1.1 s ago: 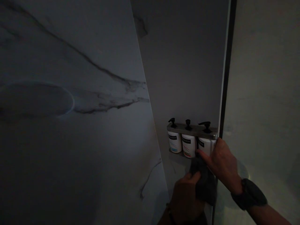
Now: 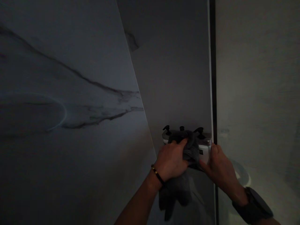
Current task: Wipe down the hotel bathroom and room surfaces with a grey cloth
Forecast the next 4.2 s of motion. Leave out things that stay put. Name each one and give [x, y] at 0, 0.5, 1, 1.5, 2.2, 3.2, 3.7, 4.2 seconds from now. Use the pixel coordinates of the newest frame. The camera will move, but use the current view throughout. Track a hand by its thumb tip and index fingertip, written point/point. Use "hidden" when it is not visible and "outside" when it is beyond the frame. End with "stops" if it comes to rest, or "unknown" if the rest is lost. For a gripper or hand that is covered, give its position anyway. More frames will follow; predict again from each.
grey cloth: [182, 159] [198, 163] [196, 160] [206, 161] [190, 158] [136, 120] [157, 64] [164, 164]
left hand: [189, 160]/[191, 142] [205, 162]/[207, 146] [211, 155]/[208, 149] [214, 154]/[210, 148] [194, 155]/[193, 143] [135, 122]/[131, 107] [155, 79]/[157, 63] [169, 171]/[166, 164]
right hand: [202, 157]/[206, 147] [207, 159]/[203, 155] [204, 158]/[202, 153] [205, 158]/[201, 155] [197, 159]/[204, 154] [196, 139]/[190, 133] [219, 159]/[217, 144] unknown

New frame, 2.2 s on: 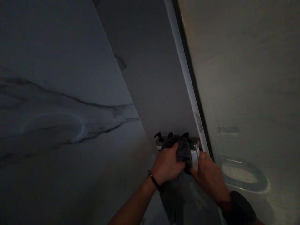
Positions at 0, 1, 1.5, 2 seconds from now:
grey cloth: [177, 166] [127, 132] [143, 79] [166, 169]
left hand: [180, 162]/[182, 150] [126, 134]/[123, 121] [144, 92]/[143, 78] [171, 177]/[168, 170]
right hand: [191, 165]/[197, 160] [182, 146]/[177, 141] [206, 165]/[203, 150] unknown

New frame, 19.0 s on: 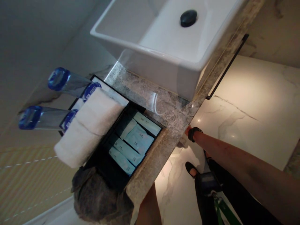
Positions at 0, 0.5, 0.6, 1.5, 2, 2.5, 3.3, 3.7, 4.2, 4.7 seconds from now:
grey cloth: [99, 199] [99, 199] [99, 199] [144, 215] [161, 196] [181, 159] [80, 209] [73, 165] [67, 160] [97, 184]

